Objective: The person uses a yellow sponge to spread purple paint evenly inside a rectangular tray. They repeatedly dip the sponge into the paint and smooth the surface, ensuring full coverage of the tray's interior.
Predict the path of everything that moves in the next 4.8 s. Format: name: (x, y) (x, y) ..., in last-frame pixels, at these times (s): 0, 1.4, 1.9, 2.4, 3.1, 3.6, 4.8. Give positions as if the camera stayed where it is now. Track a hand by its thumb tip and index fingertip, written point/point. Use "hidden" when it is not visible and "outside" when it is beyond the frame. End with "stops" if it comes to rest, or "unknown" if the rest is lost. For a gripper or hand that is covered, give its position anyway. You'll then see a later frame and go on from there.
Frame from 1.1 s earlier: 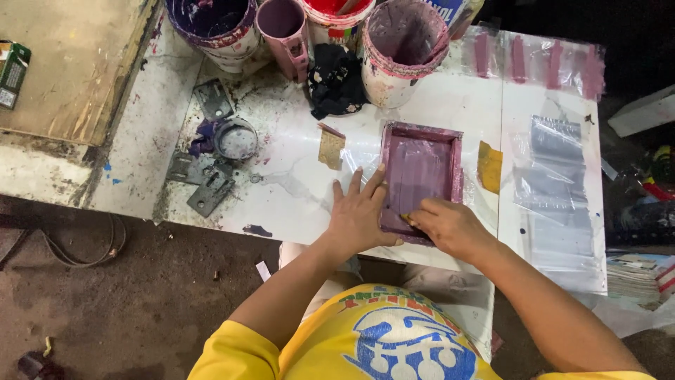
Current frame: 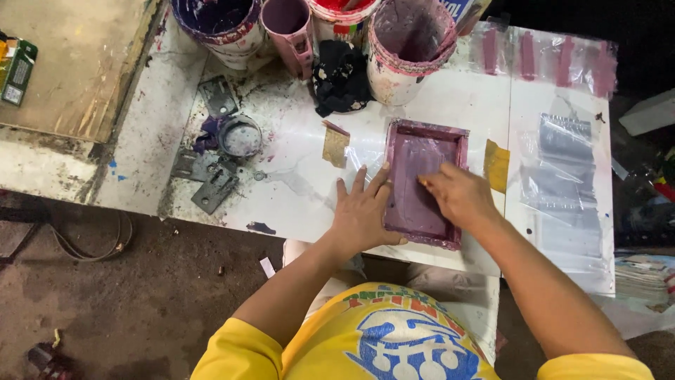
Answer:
small yellow sponge: (424, 182) (414, 214) (433, 156) (411, 179) (438, 160) (424, 169) (418, 228)
right hand: (426, 187)/(426, 183) (421, 221)/(417, 220) (435, 162)/(437, 156) (413, 181)/(411, 182) (438, 166)/(439, 159) (425, 176)/(423, 171) (406, 246)/(414, 217)

